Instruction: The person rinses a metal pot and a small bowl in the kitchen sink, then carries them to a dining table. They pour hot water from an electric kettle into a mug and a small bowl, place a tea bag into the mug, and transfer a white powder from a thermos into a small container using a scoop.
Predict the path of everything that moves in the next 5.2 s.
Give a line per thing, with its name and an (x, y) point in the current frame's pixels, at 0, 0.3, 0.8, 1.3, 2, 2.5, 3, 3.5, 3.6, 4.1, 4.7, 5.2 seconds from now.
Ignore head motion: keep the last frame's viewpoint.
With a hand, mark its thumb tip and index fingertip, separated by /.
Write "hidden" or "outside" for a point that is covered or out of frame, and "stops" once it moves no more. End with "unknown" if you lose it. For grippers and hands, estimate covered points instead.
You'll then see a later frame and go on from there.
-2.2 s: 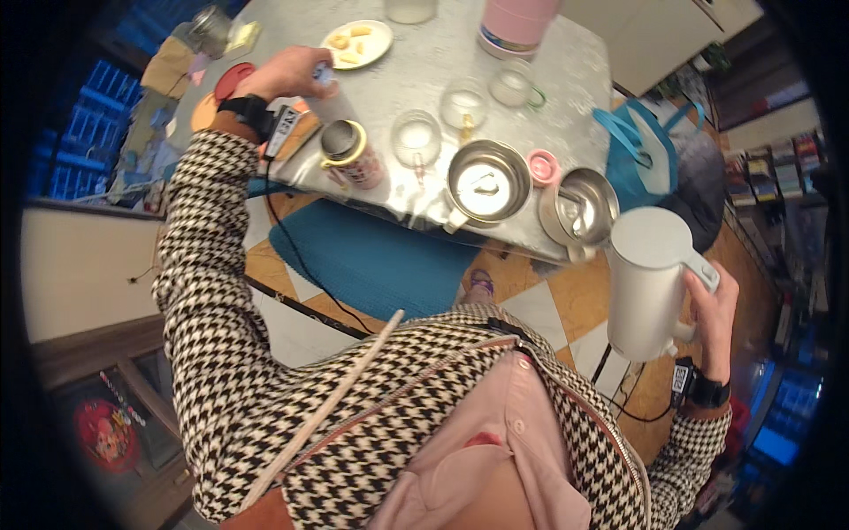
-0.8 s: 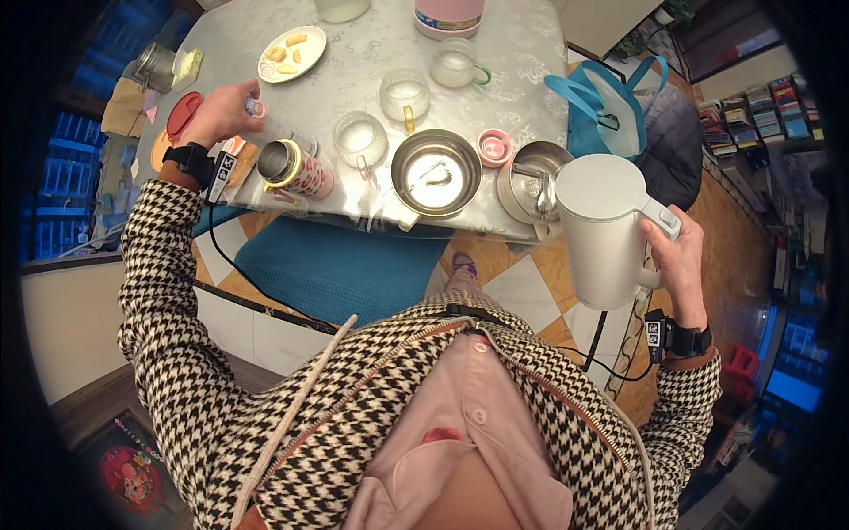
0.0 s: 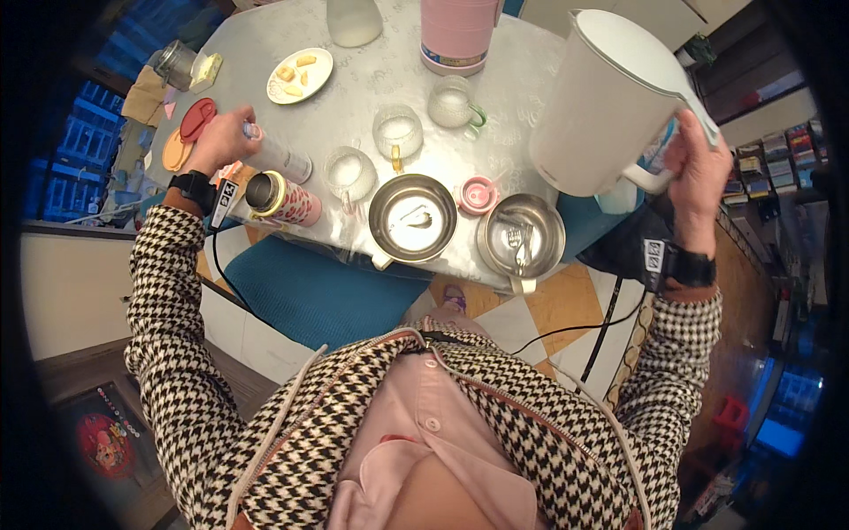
white electric kettle: (604, 106) (570, 88) (606, 108) (685, 206) (677, 299) (677, 296) (639, 312) (605, 310) (598, 309) (574, 313) (559, 328) (542, 326)
blue bottle lid with straw: (251, 131) (255, 124) (210, 96) (165, 137) (513, 238) (529, 225) (524, 233) (511, 247) stops
left hand: (253, 143)/(249, 124) (263, 137)/(258, 117) (226, 104)/(217, 88) (149, 123)/(171, 100) (543, 262)/(535, 233) (554, 247)/(538, 215) (539, 262)/(539, 221) (365, 310)/(361, 284) (346, 318)/(342, 296) (330, 330)/(328, 316) (330, 327)/(330, 315) (328, 321)/(329, 310)
right hand: (686, 109)/(681, 120) (626, 85)/(624, 90) (672, 115)/(665, 112) (749, 237)/(742, 240) (724, 341)/(719, 340) (713, 327)/(711, 331) (674, 329)/(680, 329) (636, 306)/(649, 303) (623, 302)/(638, 296) (596, 298)/(611, 291) (586, 317)/(603, 315) (567, 319)/(587, 316)

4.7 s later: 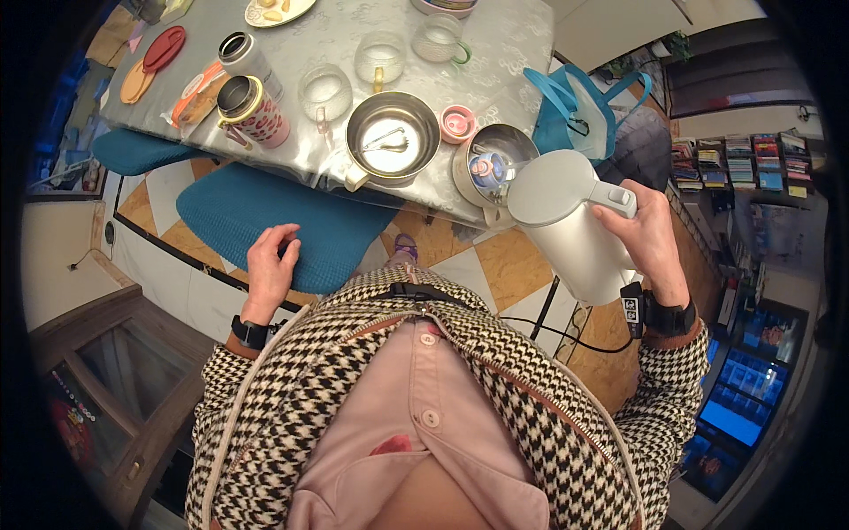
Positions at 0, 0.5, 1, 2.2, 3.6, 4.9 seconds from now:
white electric kettle: (568, 223) (555, 215) (551, 230) (593, 221) (613, 242) (535, 32)
pink bottle lid with straw: (456, 123) (456, 123) (456, 123) (455, 113) (452, 82) (316, 215)
left hand: (295, 243)/(295, 228) (293, 236)/(294, 222) (279, 226)/(280, 211) (455, 124)/(444, 91) (504, 59)/(492, 56) (329, 262)/(324, 176)
right hand: (597, 208)/(610, 210) (583, 206)/(598, 207) (590, 208)/(605, 219) (638, 261)/(637, 275) (644, 278)/(640, 288) (580, 18)/(584, 23)

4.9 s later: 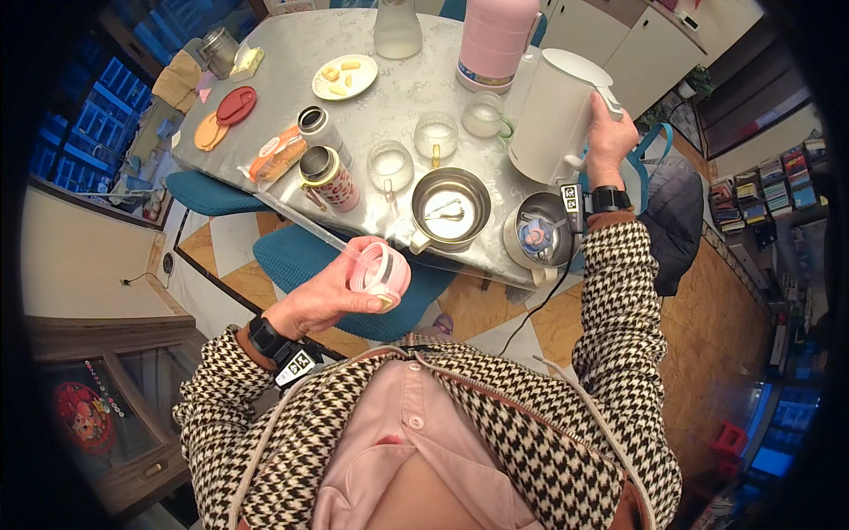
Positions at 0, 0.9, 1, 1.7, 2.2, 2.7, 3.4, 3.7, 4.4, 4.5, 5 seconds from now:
white electric kettle: (557, 117) (550, 136) (551, 137) (555, 133) stops
pink bottle lid with straw: (381, 274) (372, 214) (383, 208) (422, 181) (457, 170) (465, 171) (465, 183) (463, 185) (452, 192) (453, 196) (450, 198)
left hand: (385, 305)/(387, 245) (381, 232)/(386, 187) (389, 220)/(394, 183) (430, 186)/(434, 160) (467, 180)/(460, 152) (483, 191)/(459, 143) (475, 190)/(462, 157) (473, 196)/(463, 161) (469, 201)/(452, 175) (467, 205)/(450, 178) (456, 209)/(437, 188)
right hand: (594, 95)/(600, 99) (572, 144)/(582, 152) (569, 152)/(584, 156) (582, 166)/(603, 161) (463, 206)/(472, 201) (475, 200)/(474, 204) (476, 204)/(495, 176) (478, 209)/(486, 172) (509, 214)/(510, 198) (531, 214)/(531, 201) (578, 151)/(593, 151)

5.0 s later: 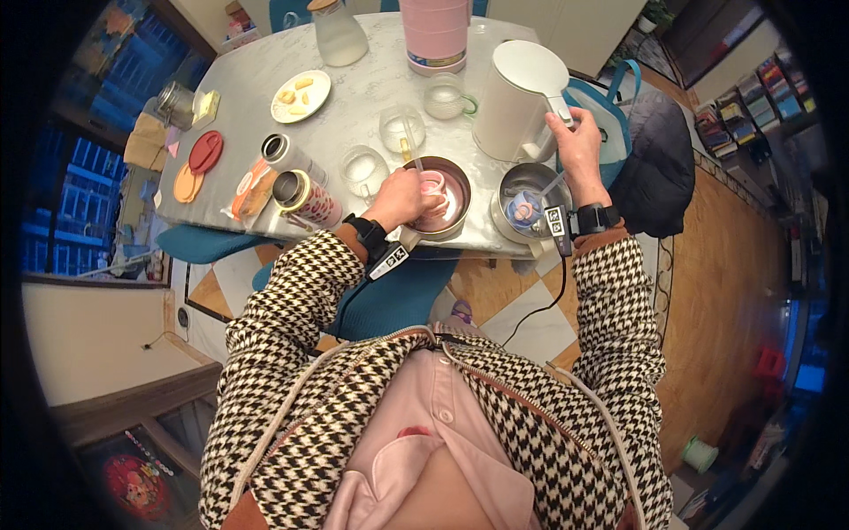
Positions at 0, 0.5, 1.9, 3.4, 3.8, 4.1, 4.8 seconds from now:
white electric kettle: (520, 101) (521, 106) (481, 274) (431, 257) (418, 233) (426, 225) (430, 232)
pink bottle lid with straw: (431, 193) (432, 204) (424, 207) (424, 207) (419, 208) (422, 197) (429, 207)
left hand: (439, 204)/(416, 187) (424, 197)/(415, 195) (336, 295)/(335, 281) (326, 288)/(327, 277) (384, 213)/(387, 201) (408, 212)/(410, 198) (415, 236)/(417, 225)
right hand: (546, 115)/(562, 112) (554, 100)/(562, 105) (512, 225)/(538, 224) (451, 198)/(486, 201) (444, 173)/(482, 182) (458, 167)/(489, 175) (460, 172)/(483, 182)

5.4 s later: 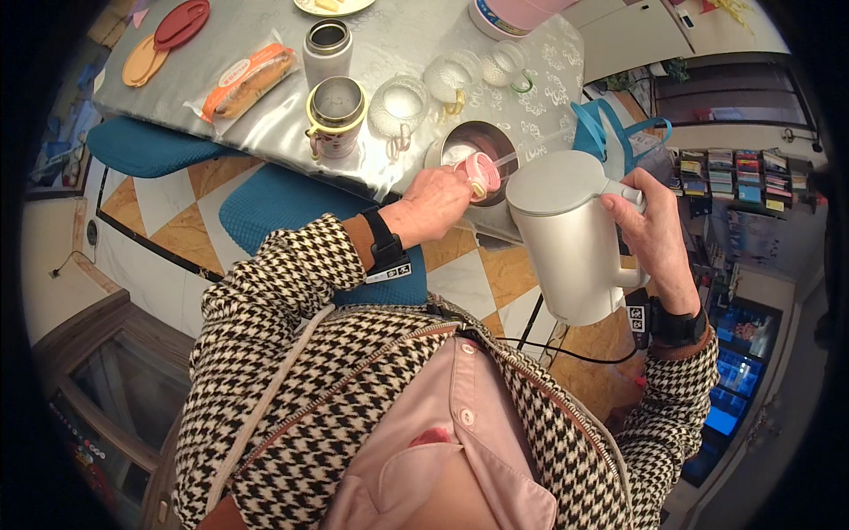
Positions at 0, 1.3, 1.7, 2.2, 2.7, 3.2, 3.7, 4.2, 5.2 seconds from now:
white electric kettle: (565, 236) (569, 252) (611, 235) (651, 229) (488, 134) (327, 45) (308, 56) (365, 70) (359, 12)
pink bottle lid with straw: (479, 176) (477, 179) (473, 171) (484, 165) (457, 170) stops
left hand: (444, 209)/(454, 197) (448, 215)/(463, 197) (446, 202)/(463, 186) (465, 192)/(480, 167) (281, 205)/(279, 190) (269, 196)/(269, 181) (272, 202)/(269, 184) stops
right hand: (603, 197)/(620, 203) (642, 238)/(640, 246) (705, 251)/(694, 255) (740, 250)/(729, 249) (590, 123)/(626, 115) (348, 27)/outside (320, 39)/outside (399, 32)/(458, 11) outside

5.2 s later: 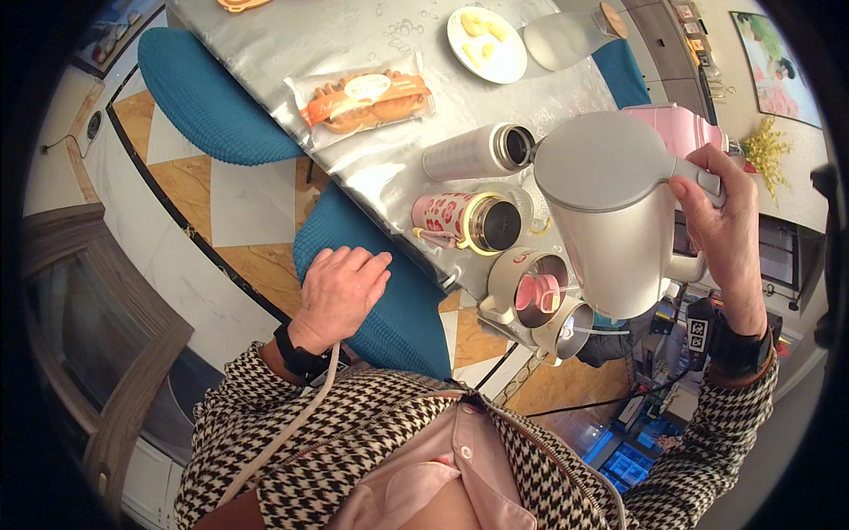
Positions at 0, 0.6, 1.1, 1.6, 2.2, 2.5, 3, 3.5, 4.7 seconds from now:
white electric kettle: (608, 209) (606, 212) (610, 256) (609, 256) (659, 249) (722, 267) (705, 270) (650, 160) (572, 132)
left hand: (384, 278)/(386, 257) (385, 275)/(388, 255) (379, 294)/(380, 276) (379, 288)/(379, 270) (379, 262)/(381, 247) (374, 251)/(376, 239) (385, 289)/(392, 280) (392, 314)/(391, 309) (389, 315)/(390, 313)
right hand: (669, 179)/(685, 185) (663, 170)/(680, 180) (674, 209)/(693, 219) (682, 206)/(695, 214) (772, 254)/(754, 245) (799, 318)/(785, 322) (759, 295)/(751, 290) (719, 165)/(708, 166) (577, 125)/(588, 130)

